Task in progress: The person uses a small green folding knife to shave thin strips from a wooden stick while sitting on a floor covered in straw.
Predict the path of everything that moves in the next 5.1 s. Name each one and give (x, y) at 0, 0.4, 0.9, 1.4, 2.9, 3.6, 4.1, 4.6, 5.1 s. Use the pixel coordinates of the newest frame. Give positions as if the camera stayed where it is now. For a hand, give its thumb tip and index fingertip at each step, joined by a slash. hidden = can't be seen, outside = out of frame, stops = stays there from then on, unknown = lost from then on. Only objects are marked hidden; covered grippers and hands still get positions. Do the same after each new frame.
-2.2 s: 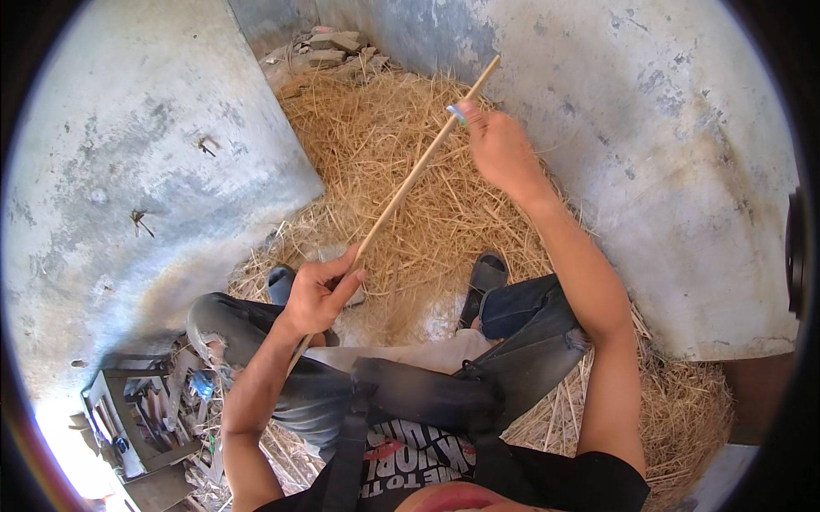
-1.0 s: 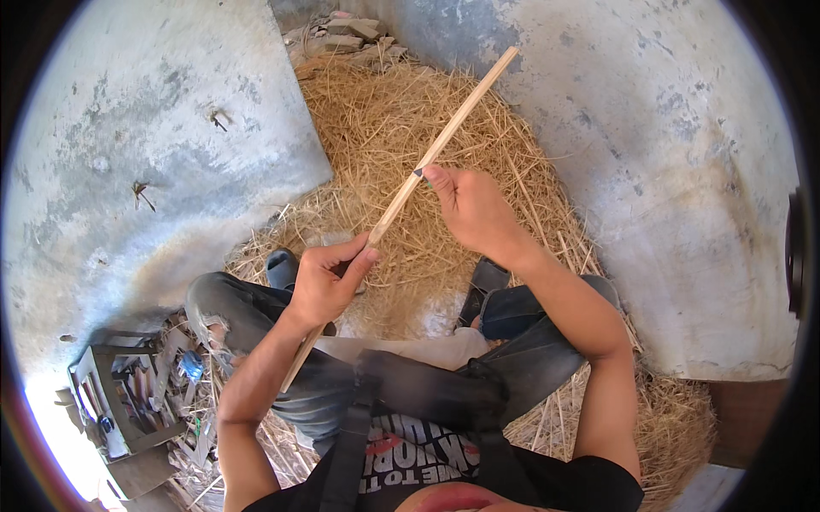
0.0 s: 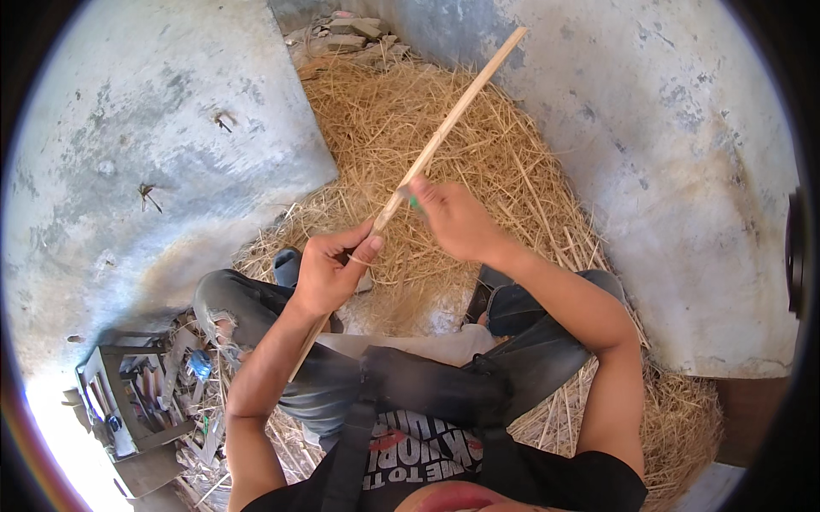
long thin wooden stick: (398, 197) (405, 203) (400, 209) (408, 206) (407, 184) (404, 188) (400, 203) (402, 217) (425, 236)
small green knife: (413, 201) (469, 127) (462, 128) (457, 152) hidden hidden hidden (503, 161) (472, 181)
left hand: (379, 243)/(379, 224) (382, 253)/(379, 229) (375, 258)/(375, 241) (371, 268)/(368, 249) (373, 248)/(373, 226) (376, 246)/(377, 223) (375, 248)/(378, 226) (387, 253)/(400, 243) (351, 227)/(361, 214)
right hand: (413, 182)/(409, 216) (467, 126)/(476, 170) (468, 124)/(486, 173) (452, 154)/(479, 202) (430, 168)/(437, 196) (403, 201)/(408, 206) (452, 145)/(444, 185) (486, 117)/(482, 135) (454, 139)/(454, 173)

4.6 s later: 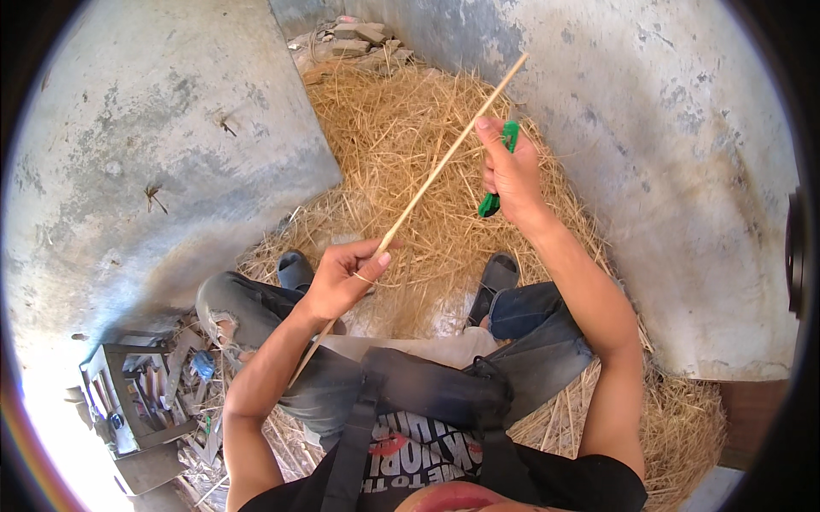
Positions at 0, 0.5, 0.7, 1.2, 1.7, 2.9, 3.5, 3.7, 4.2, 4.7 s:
long thin wooden stick: (402, 219) (424, 238) (425, 238) (418, 238) (384, 229) (376, 239) (369, 245) (372, 236) (371, 240) (367, 243)
small green knife: (501, 164) (470, 184) (473, 184) (463, 188) (438, 200) (416, 195) (409, 199) (442, 145) (416, 191) (492, 115)
left hand: (387, 254)/(401, 245) (352, 229)/(363, 217) (307, 239)/(310, 191) (412, 257)/(423, 238) (384, 237)/(391, 214) (380, 241)/(384, 220) (376, 244)/(380, 223) (376, 241)/(380, 219) (371, 252)/(377, 230) (369, 254)/(376, 232)
right hand: (483, 121)/(481, 139) (451, 143)/(453, 176) (455, 144)/(448, 174) (437, 156)/(427, 181) (418, 203)/(440, 205) (410, 207)/(430, 201) (412, 196)/(435, 195) (428, 164)/(448, 172) (425, 186)/(440, 182) (490, 123)/(497, 142)

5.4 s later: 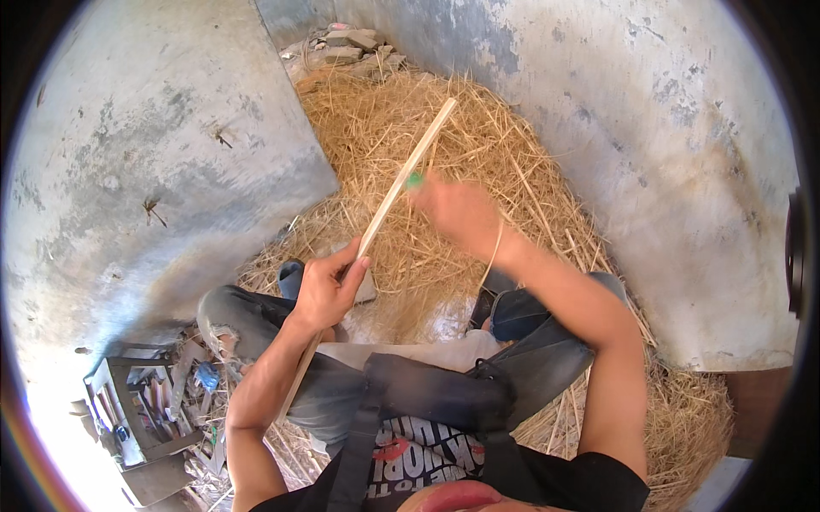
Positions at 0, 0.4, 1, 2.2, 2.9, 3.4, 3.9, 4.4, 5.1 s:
small green knife: (415, 182) (449, 155) (394, 242) (397, 225) (497, 139) (422, 236) (418, 228) (399, 243) (520, 122)
left hand: (366, 263)/(361, 241) (365, 262)/(368, 240) (366, 264)/(375, 243) (357, 265)/(379, 254) (369, 272)/(382, 252) (364, 265)/(374, 247) (370, 268)/(374, 242) (374, 272)/(370, 250) (372, 279)/(376, 255)
right hand: (418, 193)/(439, 194) (446, 168)/(464, 176) (395, 244)/(420, 234) (406, 221)/(425, 219) (477, 141)/(475, 126) (412, 264)/(394, 204) (405, 246)/(427, 230) (399, 241)/(422, 229) (490, 117)/(507, 134)

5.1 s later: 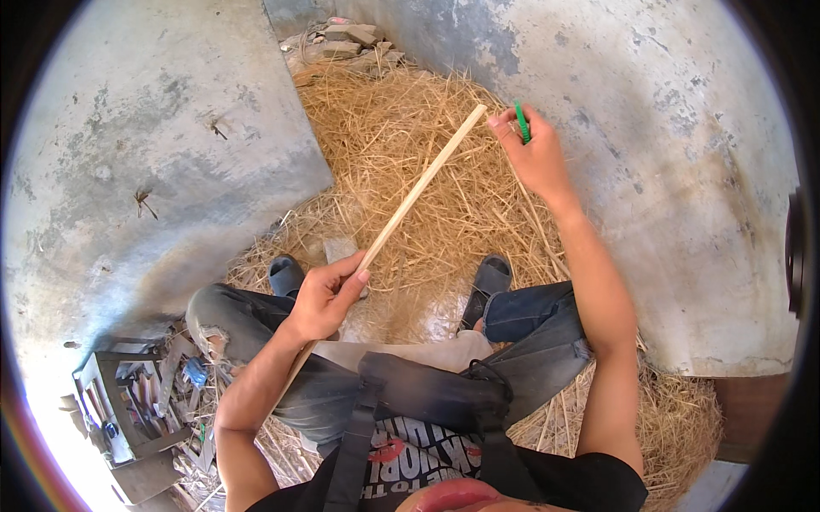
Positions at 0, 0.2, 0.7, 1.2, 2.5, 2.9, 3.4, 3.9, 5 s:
long thin wooden stick: (369, 257) (373, 259) (376, 252) (378, 256) (369, 245) (368, 247) (374, 257) (374, 243) (382, 236)
small green knife: (523, 124) (519, 127) (437, 197) (516, 158) (414, 189) (397, 222) (431, 170) (453, 160) (399, 212)
left hand: (367, 277)/(372, 253) (367, 277)/(377, 254) (359, 266)/(385, 261) (363, 263)/(392, 263) (358, 253)/(385, 249) (358, 250)/(387, 248) (358, 261)/(391, 263) (351, 263)/(387, 257) (371, 279)/(381, 254)
right hand: (493, 117)/(508, 135) (483, 122)/(501, 144) (403, 213)/(432, 204) (501, 122)/(501, 151) (429, 178)/(437, 202) (403, 204)/(420, 231) (421, 193)/(426, 207) (426, 127)/(434, 168) (408, 206)/(419, 227)

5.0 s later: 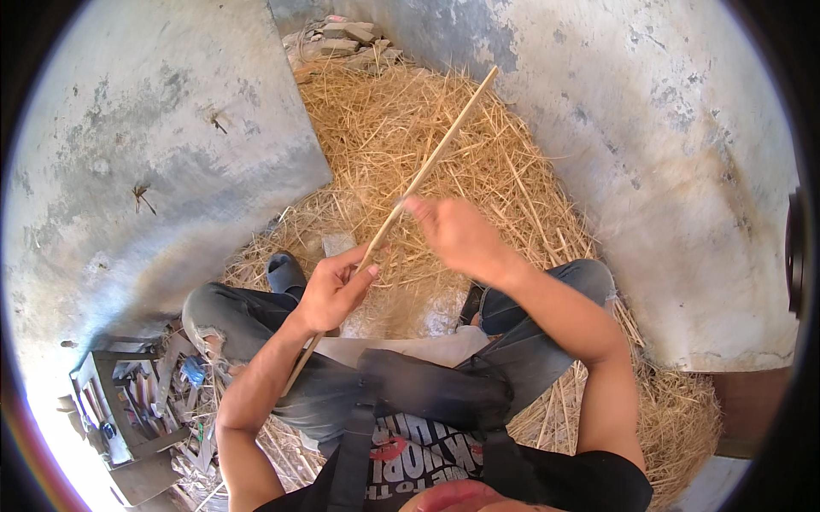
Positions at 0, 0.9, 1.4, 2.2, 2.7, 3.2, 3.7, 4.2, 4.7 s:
long thin wooden stick: (384, 229) (383, 217) (379, 216) (377, 218) (382, 216) (386, 222) (405, 238) (402, 243) (459, 272)
small green knife: (402, 205) (401, 198) (376, 226) (376, 220) (412, 183) (442, 209) (470, 182) (469, 187) (610, 213)
left hand: (374, 272)/(383, 248) (376, 258)/(385, 243) (368, 257)/(373, 235) (369, 261)/(372, 238) (376, 260)/(382, 239) (376, 257)/(386, 233) (382, 268)/(400, 268) (383, 260)/(379, 261) (330, 311)/(329, 300)
right hand: (412, 197)/(421, 220) (399, 203)/(406, 230) (395, 206)/(415, 236) (390, 205)/(401, 225) (403, 186)/(410, 220) (428, 169)/(430, 216) (443, 153)/(438, 181) (438, 160)/(438, 182) (623, 176)/(603, 188)

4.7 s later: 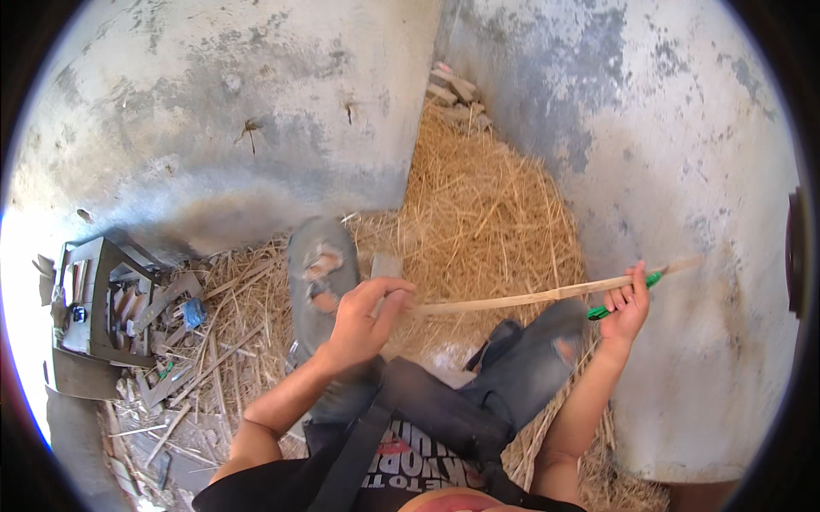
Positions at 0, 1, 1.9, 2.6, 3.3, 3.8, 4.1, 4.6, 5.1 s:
long thin wooden stick: (512, 301) (485, 331) (482, 327) (482, 321) (489, 315) (475, 317) (463, 319) (462, 319) (470, 316)
small green knife: (628, 293) (545, 334) (502, 325) (493, 321) (494, 337) (537, 323) (560, 306) (515, 305) (514, 312)
left hand: (402, 297)/(405, 288) (404, 345)/(416, 330) (416, 347)/(420, 333) (428, 341)/(431, 333) (438, 333)/(441, 329) (405, 338)/(409, 329) (376, 342)/(383, 333) (377, 343)/(382, 333) (383, 342)/(389, 330)
right hand: (644, 267)/(627, 274) (549, 308)/(535, 319) (512, 325)/(500, 331) (502, 321)/(492, 343) (504, 326)/(500, 357) (551, 311)/(533, 341) (565, 291)/(552, 325) (525, 301)/(516, 315) (515, 307)/(506, 325)

